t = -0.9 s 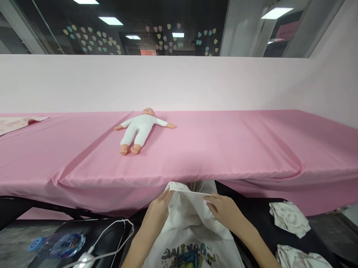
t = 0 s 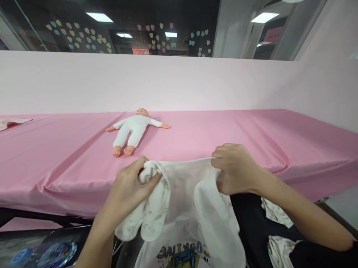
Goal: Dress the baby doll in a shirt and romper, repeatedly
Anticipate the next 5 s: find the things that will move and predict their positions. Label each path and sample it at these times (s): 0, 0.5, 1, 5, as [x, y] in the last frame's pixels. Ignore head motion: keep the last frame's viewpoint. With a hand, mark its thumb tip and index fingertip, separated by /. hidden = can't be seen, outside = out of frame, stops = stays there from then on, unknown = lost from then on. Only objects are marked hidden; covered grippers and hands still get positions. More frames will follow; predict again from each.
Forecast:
white baby garment with small print: [182, 197] [188, 181] [195, 210] [274, 198]
left hand: [160, 172]/[149, 175] [169, 187]/[149, 189] [187, 166]/[186, 168] [199, 209]/[201, 208]
right hand: [216, 175]/[221, 175] [215, 169]/[234, 168] [187, 163]/[193, 169] unknown

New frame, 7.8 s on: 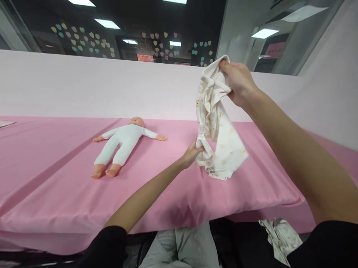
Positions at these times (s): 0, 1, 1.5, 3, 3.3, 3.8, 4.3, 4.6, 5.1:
baby doll: [126, 138] [126, 138] [126, 138] [126, 138] [126, 138] [125, 138] [122, 136] [143, 134] [169, 145]
white printed baby shirt: [215, 115] [158, 106] [166, 122] [165, 155] [167, 151] [174, 150] stops
left hand: [208, 148]/[208, 141] [164, 116]/[161, 104] [165, 109]/[169, 113] [147, 138]/[145, 140] [147, 135]/[146, 136] [124, 133]/[117, 132] [115, 131]/[113, 134] [135, 134]/[132, 133] [163, 145]/[159, 142]
right hand: [219, 62]/[217, 73] [166, 99]/[161, 98] [176, 109]/[184, 110] [186, 141]/[188, 143] [186, 139]/[190, 139] [151, 136]/[152, 138] [127, 132]/[127, 135] [149, 135]/[152, 137] [176, 145]/[178, 147]

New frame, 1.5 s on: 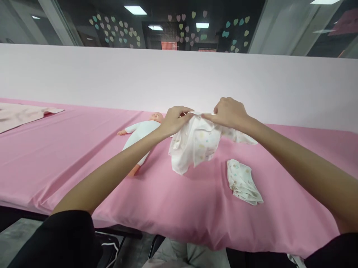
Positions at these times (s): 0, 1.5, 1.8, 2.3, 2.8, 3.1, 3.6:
baby doll: [143, 133] [143, 133] [143, 133] [146, 134] [142, 133] [163, 134] [189, 150]
white printed baby shirt: [197, 140] [185, 162] [186, 154] [194, 155] stops
left hand: [192, 114]/[196, 117] [166, 137]/[164, 139] [166, 133]/[165, 134] [145, 130]/[138, 128] [136, 129]/[134, 131] [155, 135]/[152, 133] [183, 151]/[179, 145]
right hand: [204, 114]/[215, 115] [208, 146]/[210, 148] [207, 141]/[211, 142] [170, 135]/[171, 137] [147, 131]/[147, 133] [170, 137]/[172, 139] [197, 152]/[199, 154]

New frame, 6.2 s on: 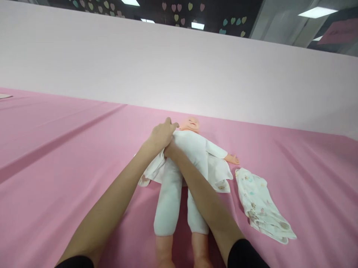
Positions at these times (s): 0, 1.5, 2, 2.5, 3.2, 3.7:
baby doll: [189, 158] [188, 168] [187, 170] [191, 166] [194, 165] [192, 168]
white printed baby shirt: [158, 167] [168, 148] [172, 147] [176, 147] [211, 163] [206, 165]
left hand: [168, 132]/[176, 127] [215, 156]/[208, 148] [190, 161]/[197, 153] [208, 160]/[219, 154] [209, 131]/[204, 118] [206, 130]/[202, 112]

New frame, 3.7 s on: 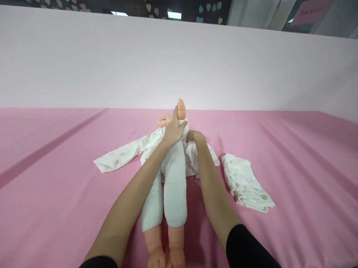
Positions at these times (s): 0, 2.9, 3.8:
white printed baby shirt: [192, 156] [158, 147] [155, 148]
left hand: [186, 122]/[180, 105] [147, 108]/[156, 108] [136, 131]/[140, 116]
right hand: [187, 143]/[188, 139] [164, 134]/[155, 128] [160, 134]/[157, 126]

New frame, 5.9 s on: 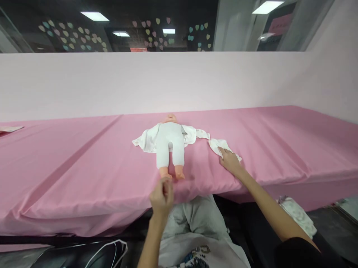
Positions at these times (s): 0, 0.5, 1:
white patterned baby romper: [222, 148] [190, 243] [204, 243]
right hand: [222, 156]/[219, 147] outside/[188, 215] [210, 252]/[201, 208]

